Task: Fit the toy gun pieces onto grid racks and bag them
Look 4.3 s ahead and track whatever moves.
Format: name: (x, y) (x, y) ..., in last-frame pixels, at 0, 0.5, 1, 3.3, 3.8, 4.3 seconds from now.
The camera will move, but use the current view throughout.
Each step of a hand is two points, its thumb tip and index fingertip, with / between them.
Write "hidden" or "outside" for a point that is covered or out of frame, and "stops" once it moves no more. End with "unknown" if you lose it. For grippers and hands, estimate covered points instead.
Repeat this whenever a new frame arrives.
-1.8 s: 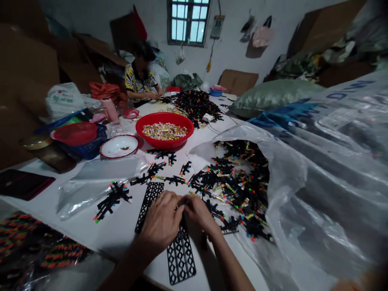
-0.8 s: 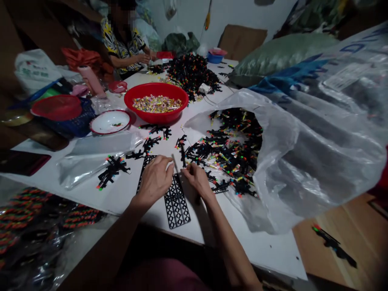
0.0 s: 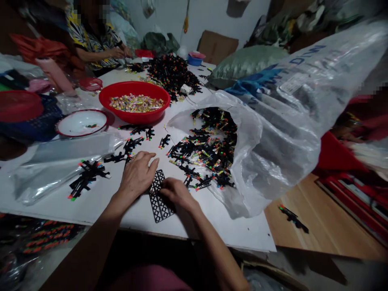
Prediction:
black plastic grid rack: (160, 198) (160, 195) (164, 190) hidden hidden (156, 175)
black toy gun with orange tip: (189, 177) (170, 171) (184, 173) hidden hidden hidden
left hand: (157, 158)/(156, 154) (133, 183)/(135, 179) (153, 197)/(152, 189) unknown
right hand: (164, 184)/(163, 181) (174, 188)/(170, 188) (170, 187)/(173, 181) unknown

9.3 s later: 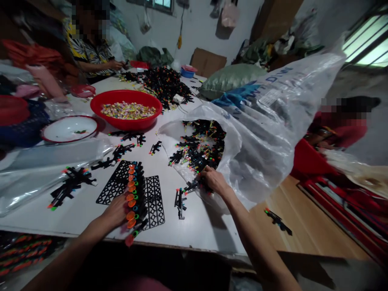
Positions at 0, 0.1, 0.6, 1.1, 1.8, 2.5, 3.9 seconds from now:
black toy gun with orange tip: (193, 186) (197, 167) (157, 171) hidden hidden hidden hidden
black toy gun with orange tip: hidden hidden hidden hidden (177, 154) (178, 165) (160, 175)
left hand: (128, 207)/(130, 211) (123, 187)/(125, 186) (154, 158)/(151, 160) (143, 163)/(144, 162) (148, 164)/(150, 162) (147, 162)/(146, 159) (143, 161)/(145, 161)
right hand: (206, 175)/(201, 176) (197, 173)/(195, 173) (152, 176)/(151, 173) (181, 187)/(178, 179) (187, 158)/(184, 157) (177, 175)/(181, 169) (157, 175)/(158, 176)

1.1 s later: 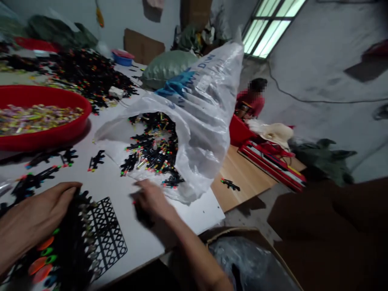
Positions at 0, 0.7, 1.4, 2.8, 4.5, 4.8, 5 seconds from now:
black plastic grid rack: (104, 234) (102, 238) (101, 237) (97, 230) (90, 231) (87, 237) (87, 238)
black toy gun with orange tip: hidden (129, 162) (134, 174) (111, 195) hidden hidden hidden
black toy gun with orange tip: hidden hidden hidden hidden (140, 149) (124, 177) (109, 203)
left hand: (74, 193)/(80, 189) (80, 192)/(87, 186) (77, 192)/(78, 186) (70, 191)/(78, 188) (74, 192)/(77, 184) (83, 191)/(77, 202) (84, 190)/(75, 204)
right hand: (141, 198)/(136, 190) (143, 163)/(140, 163) (136, 185)/(139, 177) (107, 197)/(109, 198) (139, 164)/(138, 158) unknown

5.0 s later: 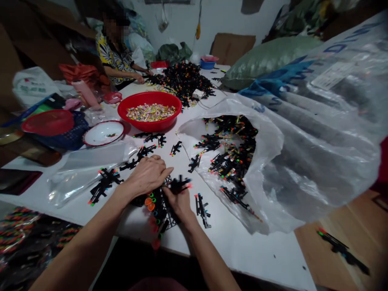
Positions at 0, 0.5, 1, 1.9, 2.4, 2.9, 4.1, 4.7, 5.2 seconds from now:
black toy gun with orange tip: hidden hidden hidden hidden (188, 170) (168, 188) hidden hidden hidden
black toy gun with orange tip: hidden hidden hidden hidden hidden hidden hidden (209, 163) (213, 146)
left hand: (173, 170)/(165, 176) (169, 171)/(164, 176) (174, 174)/(171, 173) (175, 176)/(173, 177) (175, 176)/(174, 172) (179, 187)/(175, 180) (173, 174)/(176, 175) stops
right hand: (167, 189)/(168, 188) (199, 177)/(196, 174) (182, 189)/(183, 189) (230, 157)/(226, 158) (180, 194)/(180, 189) (165, 203)/(163, 196) (223, 154)/(219, 152) (221, 162)/(216, 159) (212, 159)/(214, 159)

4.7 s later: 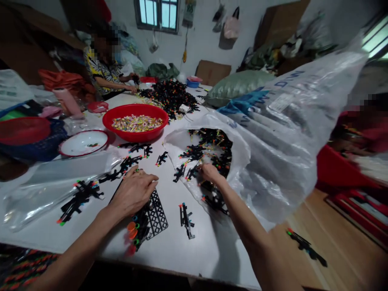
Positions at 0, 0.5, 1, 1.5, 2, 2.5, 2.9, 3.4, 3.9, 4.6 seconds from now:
black plastic grid rack: (154, 213) (155, 212) (152, 217) (152, 211) (153, 213) (151, 216) (151, 214) (151, 210) (150, 205) (146, 210)
black toy gun with orange tip: (194, 171) (196, 155) (162, 209) hidden hidden hidden hidden hidden hidden hidden
black toy gun with orange tip: hidden hidden hidden hidden hidden hidden hidden hidden (174, 171) (165, 211)
left hand: (158, 182)/(159, 180) (157, 181)/(159, 181) (162, 184)/(159, 182) (157, 182)/(159, 179) (157, 182)/(158, 179) (166, 199)/(160, 199) (163, 197)/(161, 193) (159, 195)/(160, 188) (159, 199)/(159, 197) (153, 196)/(159, 194)
right hand: (205, 170)/(201, 168) (196, 167)/(198, 167) (154, 213)/(155, 209) (199, 185)/(196, 182) (184, 189)/(184, 186) unknown

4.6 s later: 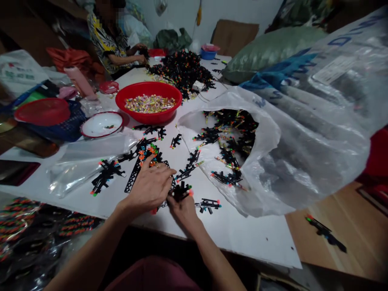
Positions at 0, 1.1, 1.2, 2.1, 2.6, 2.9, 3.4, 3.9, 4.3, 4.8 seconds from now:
black plastic grid rack: (164, 190) (164, 188) (163, 186) (167, 184) (168, 189) (169, 194) (170, 186) (160, 182) (164, 180) (167, 178)
black toy gun with orange tip: (185, 172) (189, 196) (180, 200) hidden hidden hidden hidden hidden hidden hidden
black toy gun with orange tip: (225, 178) (225, 178) (225, 178) (224, 179) (180, 165) (175, 162) hidden hidden hidden hidden
left hand: (172, 179)/(177, 176) (173, 178)/(175, 176) (174, 179)/(176, 176) (175, 189)/(172, 191) (167, 143)/(166, 139) (182, 149)/(175, 140) (174, 145)/(171, 149) (181, 198)/(183, 193) (177, 198)/(180, 193) (173, 145)/(168, 147)
right hand: (170, 197)/(171, 194) (174, 201)/(172, 197) (172, 204)/(170, 199) (224, 190)/(221, 185) (176, 168)/(176, 165) (170, 166)/(168, 162) (180, 197)/(182, 182) (161, 208)/(169, 196) (158, 213)/(167, 192) (225, 131)/(223, 127)

